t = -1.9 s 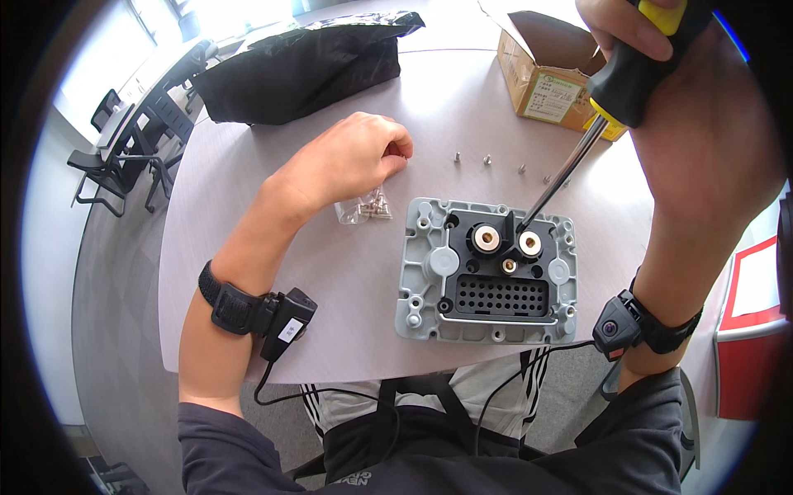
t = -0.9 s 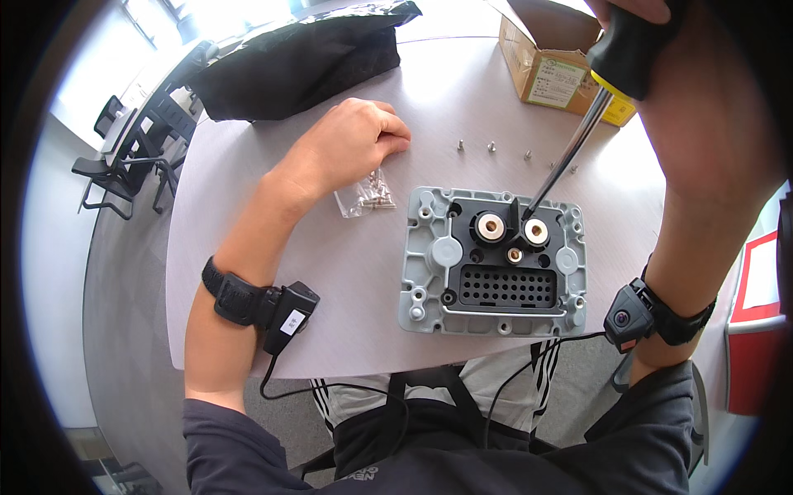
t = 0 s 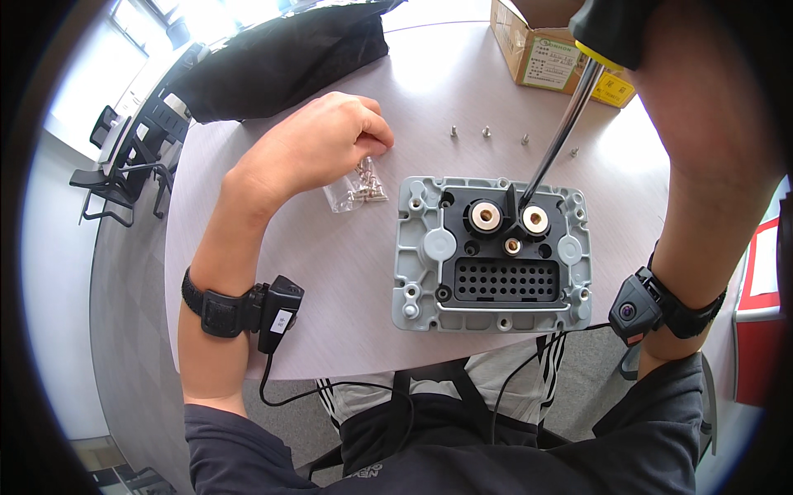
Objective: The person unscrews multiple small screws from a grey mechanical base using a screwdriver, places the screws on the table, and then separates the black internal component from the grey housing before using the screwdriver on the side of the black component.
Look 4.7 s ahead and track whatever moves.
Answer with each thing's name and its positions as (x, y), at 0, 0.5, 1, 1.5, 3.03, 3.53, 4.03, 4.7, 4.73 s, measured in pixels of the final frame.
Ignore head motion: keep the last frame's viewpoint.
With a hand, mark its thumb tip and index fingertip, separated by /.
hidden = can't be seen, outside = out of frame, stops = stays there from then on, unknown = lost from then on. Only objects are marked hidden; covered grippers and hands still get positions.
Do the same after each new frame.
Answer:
large black and yellow screwdriver: (597, 64) (591, 65) (636, 45) (637, 42) hidden hidden (682, 98) (623, 209) (623, 210)
small silver screw: hidden (382, 153) (428, 132) (431, 129) hidden (423, 131) stops
left hand: (378, 150)/(382, 143) (376, 142)/(376, 138) (416, 132)/(415, 125) (414, 137)/(414, 127) (421, 131)/(413, 126) (415, 129)/(407, 122) (410, 130)/(401, 121) (511, 235)/(494, 179) (512, 234)/(495, 180)

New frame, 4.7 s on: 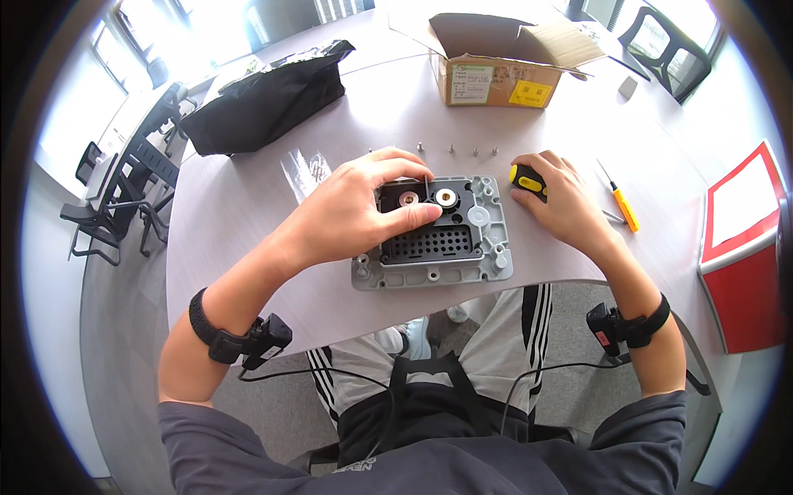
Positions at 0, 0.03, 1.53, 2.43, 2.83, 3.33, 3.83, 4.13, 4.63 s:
grey metal housing: (434, 238) (434, 238) (460, 307) (504, 271) (496, 246) (459, 237) (451, 239) (454, 234) (430, 251)
black connector block with green seal: (421, 223) (422, 223) (426, 331) (481, 293) (351, 235) (274, 235) (303, 262) (321, 275) (354, 308)
left hand: (435, 216)/(424, 181) (435, 215)/(424, 181) (411, 353)/(365, 276) (444, 318)/(391, 227) (254, 232)/(288, 167) (217, 237)/(246, 204) (231, 244)/(278, 210) (285, 249)/(293, 210) (318, 292)/(326, 237)
right hand: (522, 195)/(520, 167) (522, 196)/(521, 166) (464, 401)/(461, 289) (500, 344)/(484, 255) (521, 278)/(506, 231) (496, 266)/(485, 225) (484, 284)/(499, 234) (486, 279)/(508, 224) (450, 361)/(473, 287)

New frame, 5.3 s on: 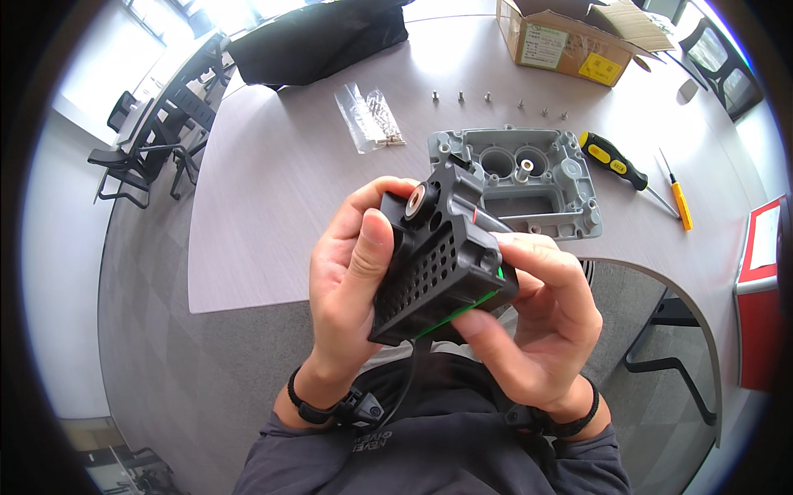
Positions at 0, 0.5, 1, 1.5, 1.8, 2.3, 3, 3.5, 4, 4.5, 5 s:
black connector block with green seal: (441, 256) (455, 257) (442, 241) (427, 225) (413, 222) (394, 241) (487, 298) (471, 340) (449, 332) (423, 232) (335, 261)
left hand: (372, 217)/(413, 184) (384, 223)/(427, 190) (358, 195)/(412, 180) (342, 181)/(401, 176) (329, 191)/(402, 181) (400, 266)/(403, 237) (425, 441)/(454, 283) (443, 338)/(414, 371) (412, 351)/(395, 395) (410, 349)/(295, 210) (354, 316)/(284, 227)
right hand: (454, 321)/(494, 235) (478, 310)/(510, 242) (459, 293)/(497, 202) (417, 307)/(474, 165) (411, 305)/(477, 153) (449, 362)/(543, 204) (519, 330)/(552, 310) (514, 362)/(541, 361) (496, 356)/(530, 349) (442, 276)/(455, 246) (367, 300)/(376, 258)

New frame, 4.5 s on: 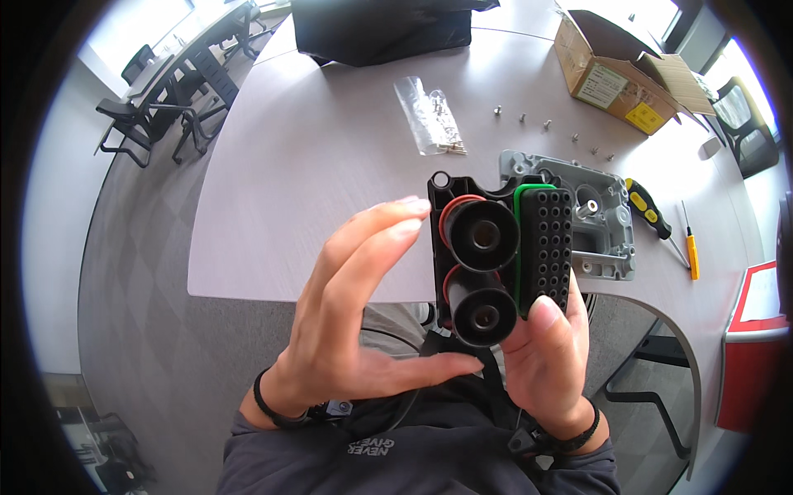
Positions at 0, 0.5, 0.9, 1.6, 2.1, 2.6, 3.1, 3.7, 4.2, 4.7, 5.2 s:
black connector block with green seal: (502, 254) (401, 268) (358, 253) (337, 227) (188, 249) (254, 376) (253, 428) (231, 355) (234, 297) (365, 382) (366, 312)
left hand: (460, 365)/(405, 213) (413, 328)/(367, 225) (363, 283)/(328, 203) (328, 216)/(323, 183) (137, 283)/(176, 204) (203, 413)/(196, 316) (234, 471)/(197, 367) (193, 370)/(236, 299) (188, 308)/(193, 247) (356, 378)/(360, 349) (358, 305)/(358, 289)
right hand: (523, 301)/(523, 271) (434, 314)/(434, 269) (424, 321)/(428, 257) (445, 335)/(450, 282) (416, 360)/(411, 353) (423, 318)/(378, 323) (409, 316)/(352, 315) (444, 301)/(397, 281) (415, 343)/(383, 354) (449, 306)/(434, 331) (452, 295)/(438, 315)

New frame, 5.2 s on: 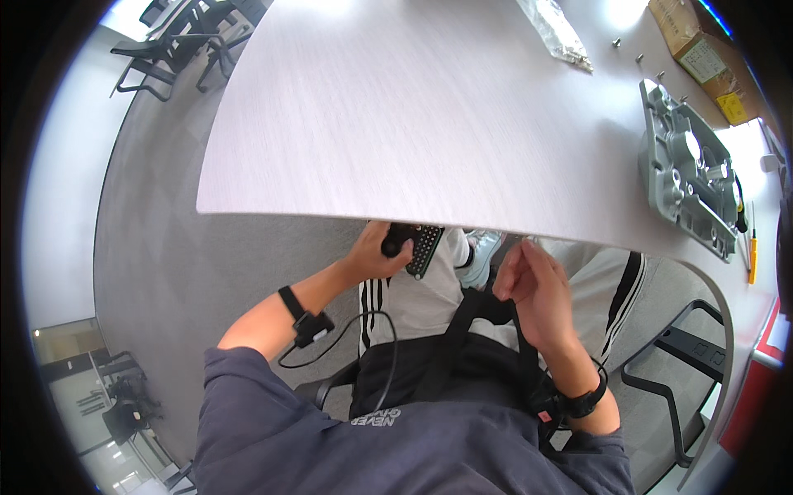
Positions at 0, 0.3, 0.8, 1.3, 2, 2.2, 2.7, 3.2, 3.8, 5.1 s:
black connector block with green seal: (413, 246) (422, 255) (252, 226) (589, 126) hidden hidden hidden hidden hidden (433, 144)
small orange-yellow screwdriver: (753, 249) (753, 249) (753, 249) (753, 249) (753, 249) (753, 249) (753, 249) (753, 249) (748, 246) (696, 264)
left hand: (404, 237)/(405, 217) (417, 259)/(422, 234) (185, 241)/(208, 149) (535, 15)/outside unknown
right hand: (532, 239)/(513, 261) (534, 242)/(514, 262) (491, 326)/(484, 341) unknown

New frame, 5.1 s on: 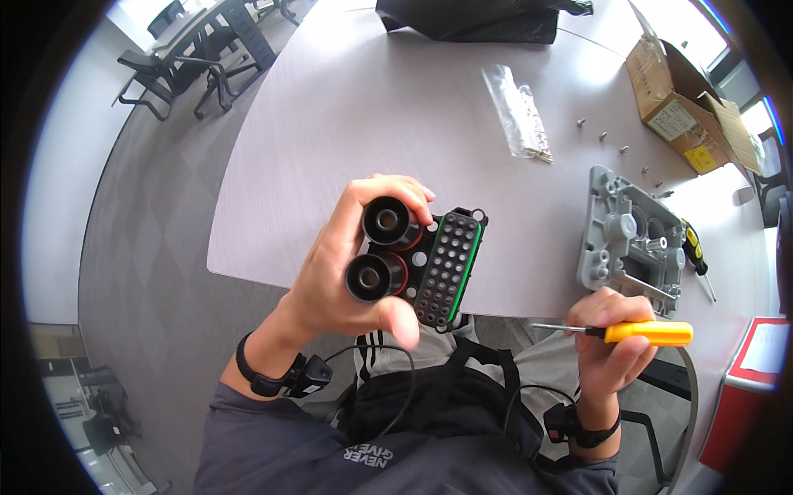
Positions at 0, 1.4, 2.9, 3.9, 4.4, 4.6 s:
black connector block with green seal: (419, 260) (421, 269) (443, 257) (438, 242) (445, 247) (412, 244)
small orange-yellow screwdriver: (619, 332) (500, 264) hidden hidden hidden hidden
left hand: (412, 365)/(409, 197) (449, 370)/(415, 215) (473, 358)/(437, 202) (457, 363)/(438, 198) (464, 381)/(448, 197) (435, 309)/(418, 197)
right hand: (641, 351)/(597, 317) (650, 231)/(592, 280) unknown

